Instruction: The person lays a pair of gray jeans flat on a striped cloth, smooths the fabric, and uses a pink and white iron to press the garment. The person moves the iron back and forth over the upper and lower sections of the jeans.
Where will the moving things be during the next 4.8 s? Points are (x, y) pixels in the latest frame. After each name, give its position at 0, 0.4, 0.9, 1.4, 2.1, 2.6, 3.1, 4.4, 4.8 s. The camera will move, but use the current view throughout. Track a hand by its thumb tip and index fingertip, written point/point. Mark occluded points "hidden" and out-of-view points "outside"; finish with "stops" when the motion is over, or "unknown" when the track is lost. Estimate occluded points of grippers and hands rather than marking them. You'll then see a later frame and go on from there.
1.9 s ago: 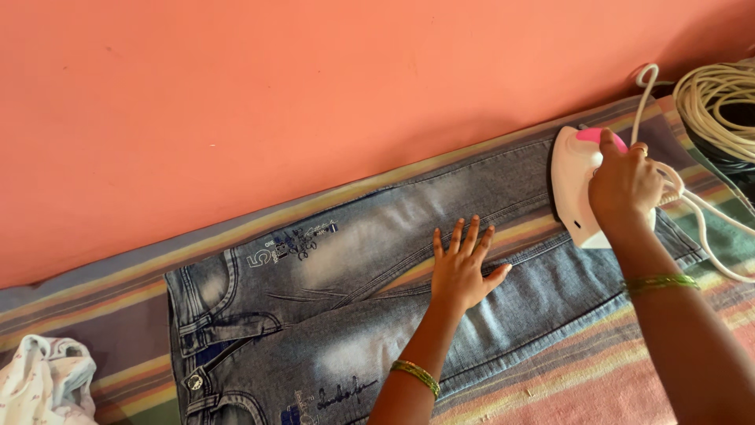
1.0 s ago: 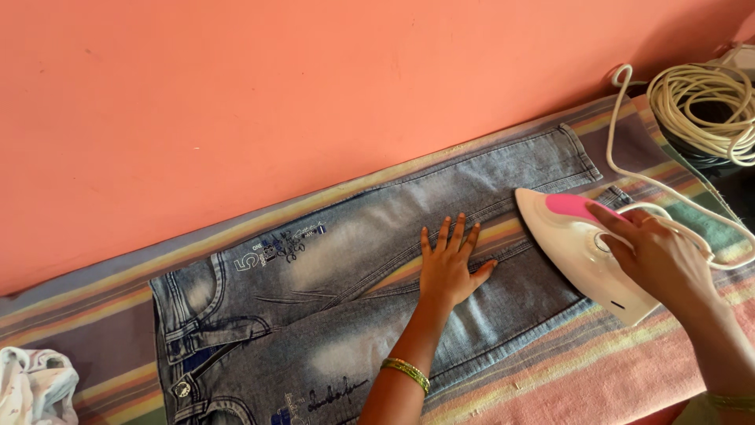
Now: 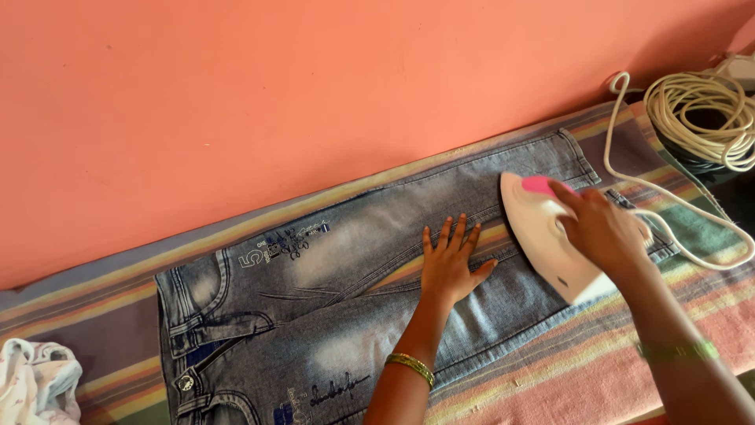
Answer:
pink and white iron: (558, 236) (554, 271) (511, 216) (522, 252) (510, 260) (473, 227) (480, 264) (423, 245) (431, 275)
left hand: (497, 263)/(478, 224) (490, 262)/(474, 226) (463, 246)/(456, 226) (456, 247)/(453, 223) (439, 251)/(423, 226) (407, 269)/(384, 245) (404, 272)/(381, 246) (379, 288)/(359, 265) (377, 289)/(359, 265)
right hand: (560, 220)/(552, 183) (557, 259)/(546, 221) (517, 197)/(509, 166) (523, 240)/(514, 203) (512, 242)/(496, 210) (483, 204)/(468, 173) (479, 247)/(468, 209) (427, 223)/(410, 191) (433, 258)/(418, 223)

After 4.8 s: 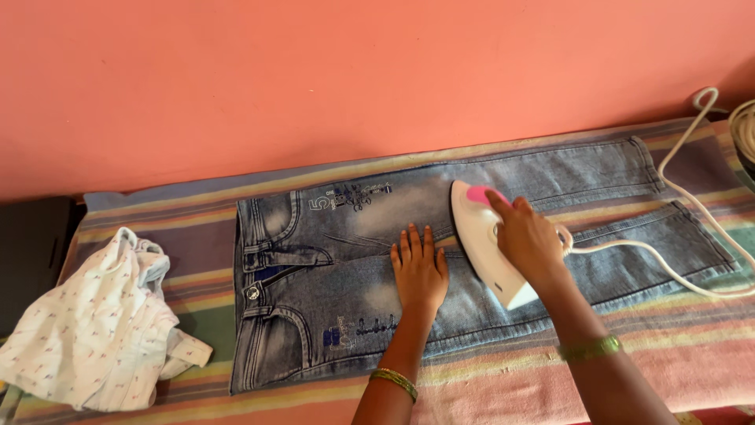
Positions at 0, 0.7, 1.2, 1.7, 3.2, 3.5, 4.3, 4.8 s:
pink and white iron: (495, 242) (490, 289) (456, 226) (463, 252) (419, 233) (429, 255) (434, 288) (399, 242)
left hand: (439, 250)/(426, 227) (404, 255)/(393, 234) (396, 255)/(386, 238) (395, 254)/(387, 236) (385, 252)/(375, 236) (383, 251)/(374, 235) (335, 259)/(329, 238) (332, 257)/(326, 238)
right hand: (499, 226)/(490, 193) (490, 277)/(482, 243) (464, 210)/(455, 177) (466, 236)/(456, 201) (421, 213)/(409, 183) (429, 237)/(416, 203) (437, 275)/(422, 243) (399, 224)/(384, 194)

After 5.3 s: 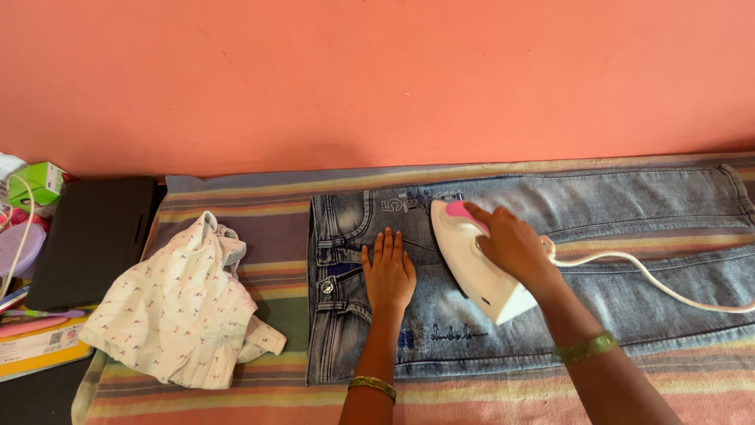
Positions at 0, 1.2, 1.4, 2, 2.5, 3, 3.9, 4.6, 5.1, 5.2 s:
pink and white iron: (484, 259) (456, 284) (444, 270) (422, 249) (406, 251) (383, 235) (400, 280) (449, 315) (412, 300) (412, 298)
left hand: (403, 254)/(396, 233) (386, 254)/(376, 240) (387, 258)/(376, 238) (357, 268)/(344, 249) (354, 272)/(342, 253) (352, 272)/(342, 255) (344, 270)/(340, 252) (342, 267)/(341, 250) (333, 266)/(337, 253) (330, 265)/(335, 252)
right hand: (482, 241)/(468, 203) (454, 273)/(443, 240) (439, 247)/(426, 216) (417, 230)/(401, 201) (403, 233)/(385, 204) (384, 219)/(363, 189) (403, 265)/(374, 236) (464, 309)/(426, 298) (420, 290)/(385, 272) (419, 289)/(382, 271)

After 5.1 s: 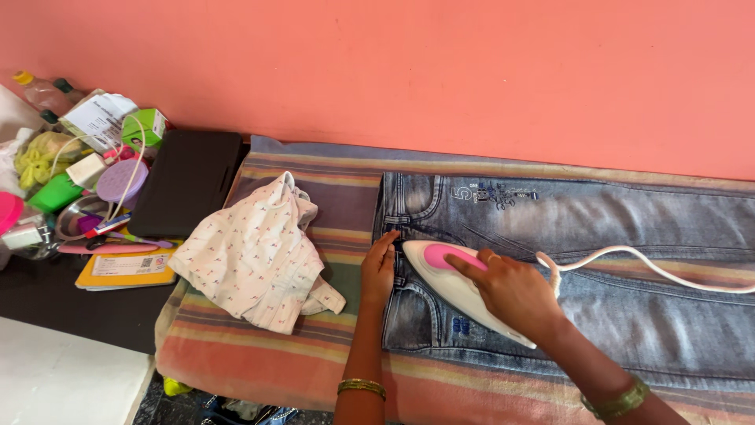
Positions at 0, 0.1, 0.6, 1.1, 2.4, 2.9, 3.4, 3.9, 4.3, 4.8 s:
pink and white iron: (472, 287) (472, 285) (505, 311) (481, 309) (506, 319) (551, 324) (609, 329) (748, 349) outside (730, 345)
left hand: (391, 244)/(397, 233) (389, 243)/(394, 231) (387, 249)/(397, 236) (390, 248)/(397, 236) (405, 257)/(408, 244) (416, 249)/(414, 235) (523, 243)/(516, 224) (603, 270)/(597, 245) (635, 271)/(631, 240) (638, 268)/(639, 240)
right hand: (481, 279)/(448, 256) (481, 277)/(445, 254) (518, 311)/(482, 289) (485, 308)/(455, 294) (517, 325)/(479, 306) (558, 321)/(529, 300) (632, 326)/(582, 304) outside/(737, 331) outside (742, 344)/(706, 322)

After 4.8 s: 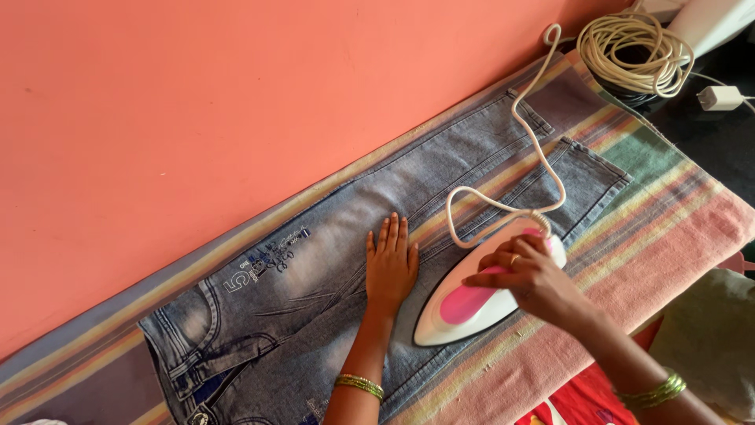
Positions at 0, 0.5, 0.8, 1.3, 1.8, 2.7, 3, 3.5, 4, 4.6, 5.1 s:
pink and white iron: (490, 284) (548, 233) (535, 244) (479, 284) (522, 243) (467, 292) (501, 256) (489, 266) (405, 317) (465, 264) (409, 307)
left hand: (414, 245)/(401, 219) (418, 246)/(408, 221) (418, 245)/(408, 220) (412, 244)/(408, 221) (408, 245)/(409, 222) (411, 246)/(409, 223) (404, 252)/(397, 226) (355, 295)/(340, 270) (321, 312)/(308, 289) (311, 314)/(299, 294) (306, 315)/(297, 296)
right hand: (496, 275)/(466, 278) (562, 218)/(535, 213) (541, 235)/(517, 233) (466, 313)/(455, 284) (520, 261)/(509, 236) (458, 328)/(451, 294) (491, 277)/(485, 246) (471, 287)/(469, 253) (382, 340)/(381, 307) (449, 275)/(449, 243) (385, 323)/(386, 289)

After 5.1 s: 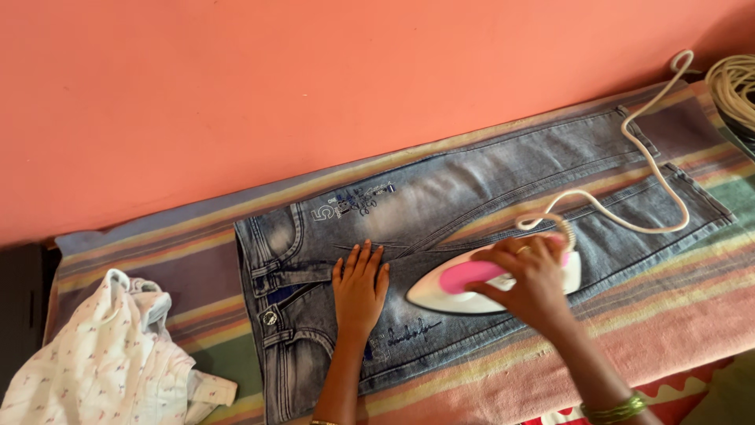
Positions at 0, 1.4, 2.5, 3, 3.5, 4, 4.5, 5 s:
pink and white iron: (495, 277) (443, 304) (382, 341) (371, 339) (371, 339) (464, 295) (511, 278) (416, 319)
left hand: (385, 267)/(378, 249) (301, 311)/(282, 288) (282, 314)/(285, 293) (279, 315)/(284, 296) (293, 312)/(285, 292) stops
right hand: (468, 286)/(477, 256) (420, 314)/(429, 283) (365, 359)/(360, 327) (347, 353)/(346, 321) (350, 355)/(345, 323) (460, 311)/(448, 281) (503, 288)/(501, 258) (399, 334)/(395, 301)

